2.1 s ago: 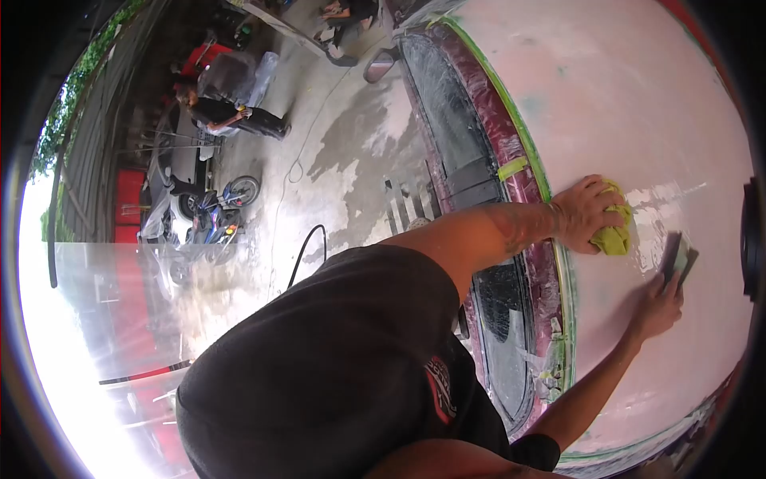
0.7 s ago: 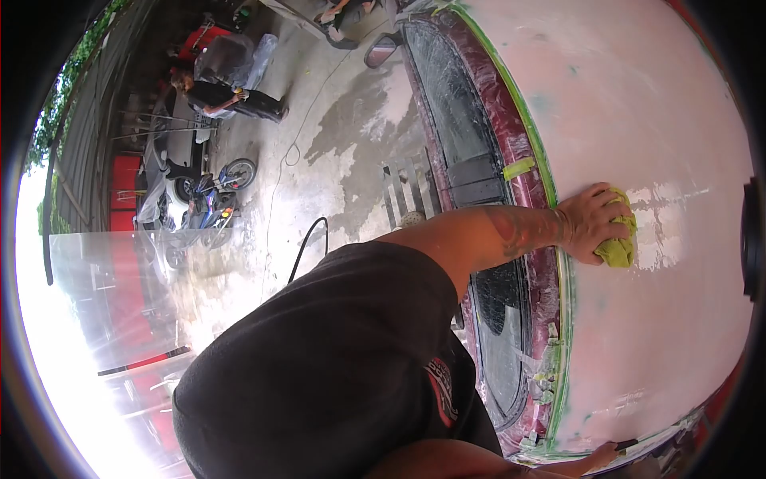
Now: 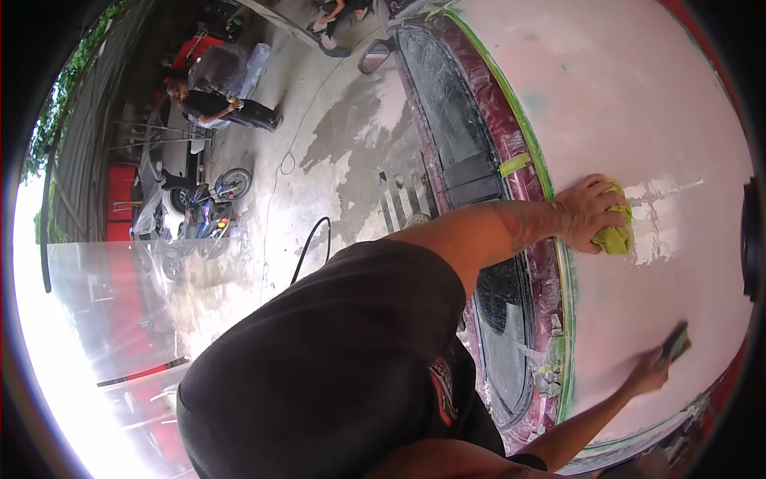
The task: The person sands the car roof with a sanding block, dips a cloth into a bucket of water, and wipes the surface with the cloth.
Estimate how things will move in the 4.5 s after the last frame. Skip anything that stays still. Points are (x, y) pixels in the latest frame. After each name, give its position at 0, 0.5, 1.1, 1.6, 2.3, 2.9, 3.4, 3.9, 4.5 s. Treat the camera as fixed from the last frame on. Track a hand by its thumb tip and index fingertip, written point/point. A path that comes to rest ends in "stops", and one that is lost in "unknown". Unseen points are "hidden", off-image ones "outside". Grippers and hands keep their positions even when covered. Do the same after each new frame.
black sanding block with sandpaper: (675, 345) (667, 279) (670, 373) (658, 397) (656, 418) (673, 406) (713, 265) (713, 314) (707, 360)
right hand: (662, 347)/(671, 349) (655, 293)/(669, 290) (661, 368)/(664, 378) (648, 397)/(656, 401) (652, 415)/(653, 418) (668, 403)/(668, 407) (706, 276)/(708, 271) (725, 258)/(724, 258) (703, 355)/(704, 362)

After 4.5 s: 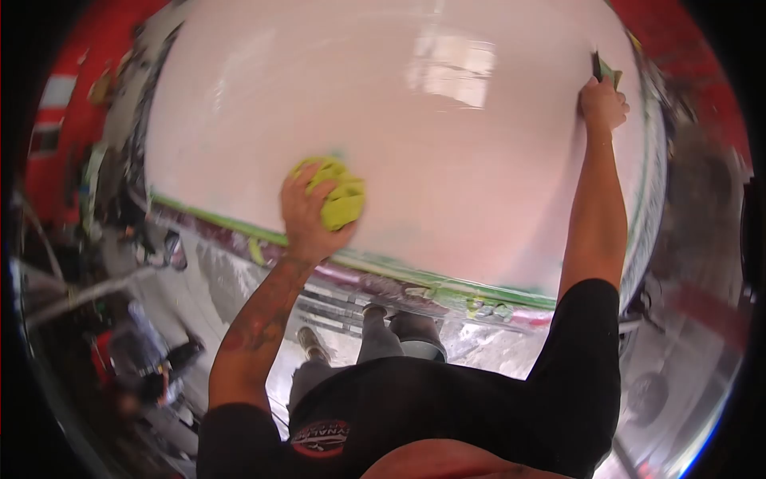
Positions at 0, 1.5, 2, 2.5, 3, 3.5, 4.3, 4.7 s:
yellow-green cloth: (332, 193) (333, 197) (289, 360) (214, 393) (216, 393) (208, 403) (206, 407) (198, 412)
black sanding block with sandpaper: (604, 74) (562, 234) (286, 345) (184, 376) (197, 380) (191, 389) stops
left hand: (349, 212)/(334, 182) (350, 217)/(331, 188) (268, 355)/(283, 322) (194, 397)/(198, 362) (200, 398)/(206, 369) (196, 408)/(194, 386) (194, 410)/(193, 392) (187, 417)/(184, 397)
right hand: (594, 79)/(604, 79) (548, 249)/(568, 237) (293, 367)/(294, 337) (198, 400)/(179, 370) (203, 389)/(190, 372) (197, 393)/(182, 377) (190, 386)/(187, 377) (200, 388)/(200, 375)

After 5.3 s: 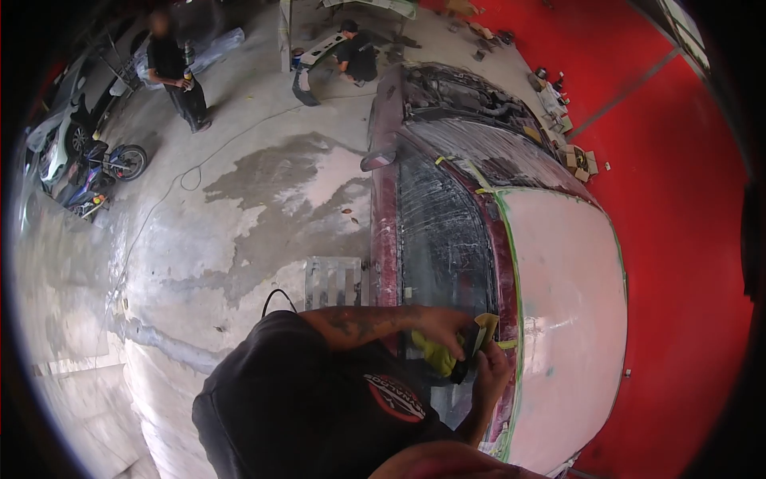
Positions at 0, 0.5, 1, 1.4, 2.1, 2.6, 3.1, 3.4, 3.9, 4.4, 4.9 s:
black sanding block with sandpaper: (475, 346) (471, 345) (466, 344) (466, 343) (462, 340) (460, 341) (462, 339) (464, 344) (464, 348) (464, 351) (464, 355)
right hand: (481, 354)/(483, 340) (478, 356)/(479, 344) (473, 359)/(473, 352) (472, 359)/(472, 354) (466, 361)/(469, 354) (467, 357)/(467, 345) (464, 355)/(467, 343) (471, 356)/(469, 351) (471, 357)/(469, 355) stops

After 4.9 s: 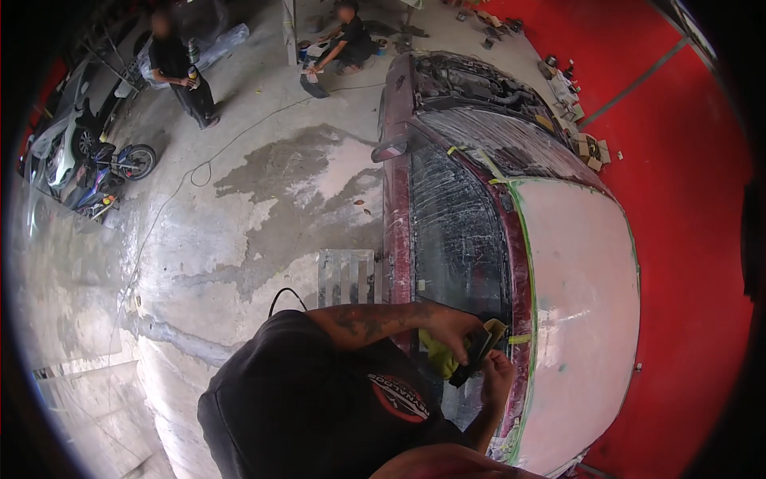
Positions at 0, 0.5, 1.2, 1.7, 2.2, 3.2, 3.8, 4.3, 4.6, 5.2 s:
yellow-green cloth: (439, 353) (441, 352) (441, 346) (436, 335) (438, 331) (444, 352) (439, 346) (436, 340) stops
black sanding block with sandpaper: (476, 352) (479, 350) (482, 343) (477, 327) (475, 319) (480, 348) (476, 340) (472, 333) (470, 331) (471, 327)
left hand: (461, 364)/(478, 354) (465, 364)/(482, 353) (464, 355)/(482, 343) (463, 343)/(475, 329) (466, 334)/(475, 324) (468, 362)/(481, 350) (463, 354)/(475, 340) (459, 346)/(471, 333) (459, 345)/(468, 334) (460, 340)/(469, 330)
right hand: (485, 355)/(482, 354) (487, 354)/(483, 356) (496, 345)/(491, 349) (456, 359)/(459, 349) (467, 359)/(470, 350) (483, 356)/(482, 350) (479, 352)/(477, 350) (473, 352)/(473, 347) (473, 350)/(473, 346) (454, 358)/(475, 338)

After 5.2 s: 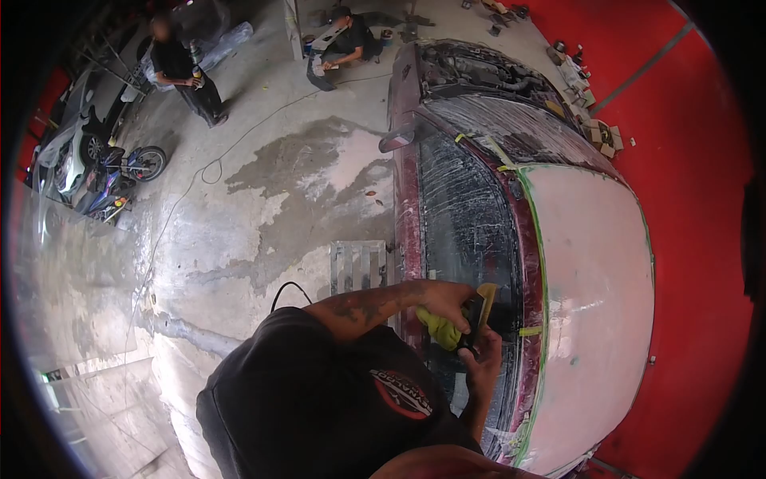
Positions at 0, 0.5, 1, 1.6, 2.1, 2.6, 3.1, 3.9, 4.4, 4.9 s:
yellow-green cloth: (440, 328) (440, 328) (455, 322) (489, 338) (470, 405) (368, 431) (341, 395) (385, 474) (562, 468) (597, 439)
black sanding block with sandpaper: (476, 319) (477, 317) (500, 320) (521, 344) (493, 407) (381, 432) (385, 454) outside outside (555, 442)
left hand: (465, 332)/(475, 321) (465, 331)/(471, 318) (483, 324)/(487, 306) (496, 332)/(495, 322) (472, 364)/(471, 357) (439, 344)/(434, 337) (419, 343)/(419, 335) (445, 448)/(448, 448) (574, 474)/outside (610, 442)/(616, 435)
right hand: (459, 351)/(481, 330) (461, 349)/(476, 334) (486, 347)/(508, 332) (507, 364)/(519, 346) (482, 420)/(487, 409) (376, 432)/(374, 431) (365, 385)/(359, 387) outside outside (542, 442)/(550, 445)

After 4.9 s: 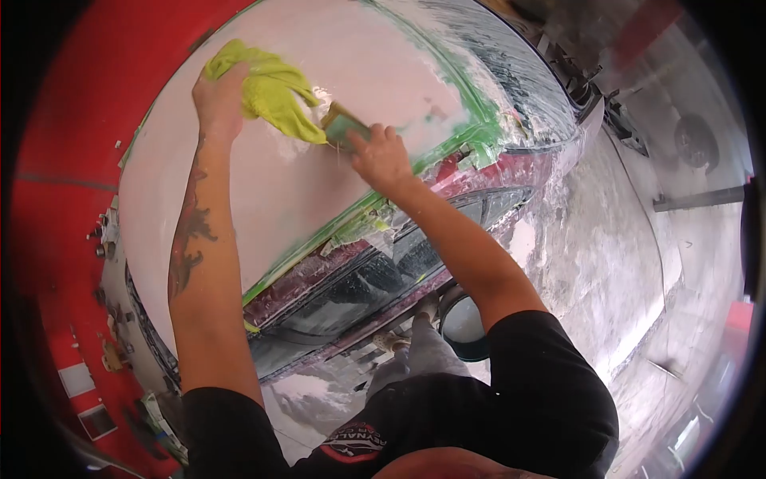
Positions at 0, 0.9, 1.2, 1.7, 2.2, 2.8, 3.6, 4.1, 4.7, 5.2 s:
yellow-green cloth: (268, 87) (215, 236) (215, 237) (215, 236) (214, 232) (217, 231) (220, 229) (221, 229) (221, 232) (221, 236)
black sanding block with sandpaper: (347, 128) (417, 72) (423, 62) (410, 71) (301, 148) (308, 178) (444, 97) (436, 100) (421, 54) (361, 42)
left hand: (245, 60)/(238, 51) (250, 253)/(224, 254) (251, 254)/(225, 252) (249, 253)/(225, 252) (242, 251)/(206, 250) unknown
right hand: (360, 156)/(358, 131) (426, 84)/(431, 68) (424, 71)/(433, 58) (413, 94)/(422, 78) (316, 167)/(310, 147) (326, 200)/(315, 175) (444, 115)/(455, 96) (442, 126)/(449, 105) (424, 70)/(427, 55) (374, 55)/(373, 42)

